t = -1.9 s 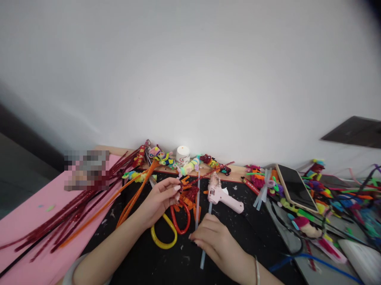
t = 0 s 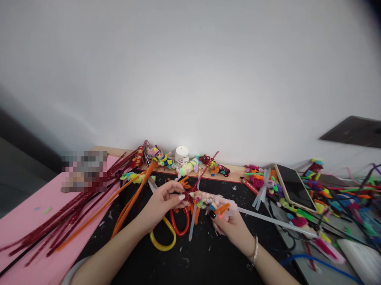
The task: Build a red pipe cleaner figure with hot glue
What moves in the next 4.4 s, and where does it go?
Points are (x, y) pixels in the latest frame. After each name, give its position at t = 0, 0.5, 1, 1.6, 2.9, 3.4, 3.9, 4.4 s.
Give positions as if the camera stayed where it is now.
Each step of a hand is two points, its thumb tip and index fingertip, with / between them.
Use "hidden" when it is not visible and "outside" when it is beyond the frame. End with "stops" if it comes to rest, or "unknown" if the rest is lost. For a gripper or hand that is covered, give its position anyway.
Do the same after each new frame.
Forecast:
right hand: (209, 215)/(213, 219) (210, 214)/(212, 218) (209, 214)/(216, 221) (209, 215)/(214, 220) (211, 216)/(217, 226) (209, 219)/(213, 227) (209, 217)/(207, 219) (209, 218)/(209, 222)

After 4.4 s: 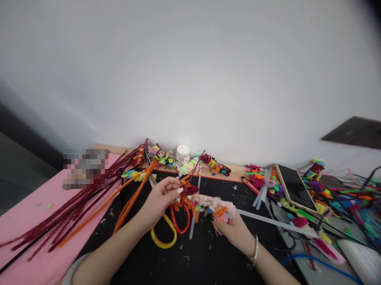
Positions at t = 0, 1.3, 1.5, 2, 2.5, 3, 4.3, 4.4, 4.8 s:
pale pink hot glue gun: (217, 207) (212, 195) stops
red glitter pipe cleaner figure with a long stem: (186, 189) (194, 206) (194, 202) stops
left hand: (184, 189)/(180, 185) (192, 206)/(192, 200) (191, 203)/(189, 197) (190, 204)/(192, 196) (192, 205)/(193, 187) (191, 202)/(190, 185) (186, 192)/(186, 189) (184, 190)/(185, 187) (183, 190)/(186, 187)
right hand: (210, 216)/(210, 221) (217, 207)/(211, 204) (216, 212)/(209, 207) (214, 213)/(208, 209) (217, 210)/(209, 205) stops

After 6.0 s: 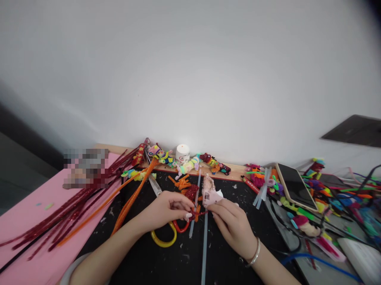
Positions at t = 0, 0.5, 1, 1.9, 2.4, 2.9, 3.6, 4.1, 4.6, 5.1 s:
red glitter pipe cleaner figure with a long stem: (195, 212) (195, 209) (194, 204) (196, 205) (196, 203) (195, 205) (196, 205) (196, 204) (198, 208) (200, 209)
left hand: (191, 216)/(194, 209) (190, 212)/(193, 208) (190, 205)/(190, 202) (194, 203)/(189, 189) (194, 203)/(191, 198) (194, 204)/(191, 198) (193, 204)/(190, 199) (193, 204)/(190, 199) (197, 206)/(193, 202) (198, 209)/(193, 205)
right hand: (214, 212)/(206, 209) (214, 212)/(204, 208) (213, 212)/(202, 206) (208, 218)/(198, 211) (211, 213)/(202, 208) (211, 213)/(200, 207) (209, 213)/(199, 208) (209, 215)/(200, 208) (207, 219)/(197, 213) (206, 218)/(198, 219)

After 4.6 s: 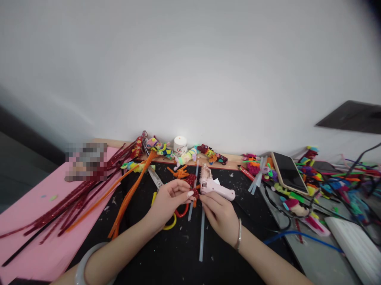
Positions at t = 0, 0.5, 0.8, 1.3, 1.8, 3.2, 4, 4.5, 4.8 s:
left hand: (195, 193)/(190, 189) (196, 194)/(191, 191) (197, 196)/(193, 194) (198, 198)/(194, 196) (198, 199)/(194, 196) (198, 200)/(192, 200) (197, 198)/(193, 194) (188, 185)/(191, 186) (190, 186)/(190, 187)
right hand: (204, 204)/(195, 199) (204, 203)/(196, 204) (199, 202)/(200, 212) (198, 201)/(200, 210) (198, 202)/(200, 210) (198, 202)/(199, 207) (199, 202)/(198, 204) stops

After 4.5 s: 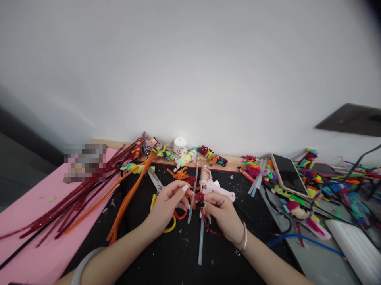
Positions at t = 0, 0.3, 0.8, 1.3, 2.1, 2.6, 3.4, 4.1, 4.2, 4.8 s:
left hand: (188, 187)/(191, 188) (190, 188)/(190, 188) (189, 187)/(189, 186) (187, 185)/(188, 185) (195, 196)/(197, 202) (195, 195)/(192, 200) (185, 183)/(185, 185) (188, 189)/(186, 184) (188, 189)/(186, 184) (190, 193)/(186, 187)

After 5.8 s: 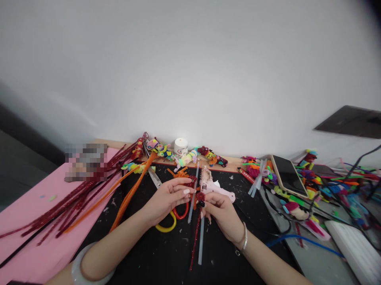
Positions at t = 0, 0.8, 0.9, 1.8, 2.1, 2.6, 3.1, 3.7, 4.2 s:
left hand: (190, 191)/(191, 181) (189, 190)/(190, 182) (189, 189)/(190, 182) (183, 185)/(187, 180) (182, 182)/(188, 177) (184, 183)/(186, 170) (196, 204)/(205, 199) (194, 197)/(196, 191) (196, 197)/(194, 192)

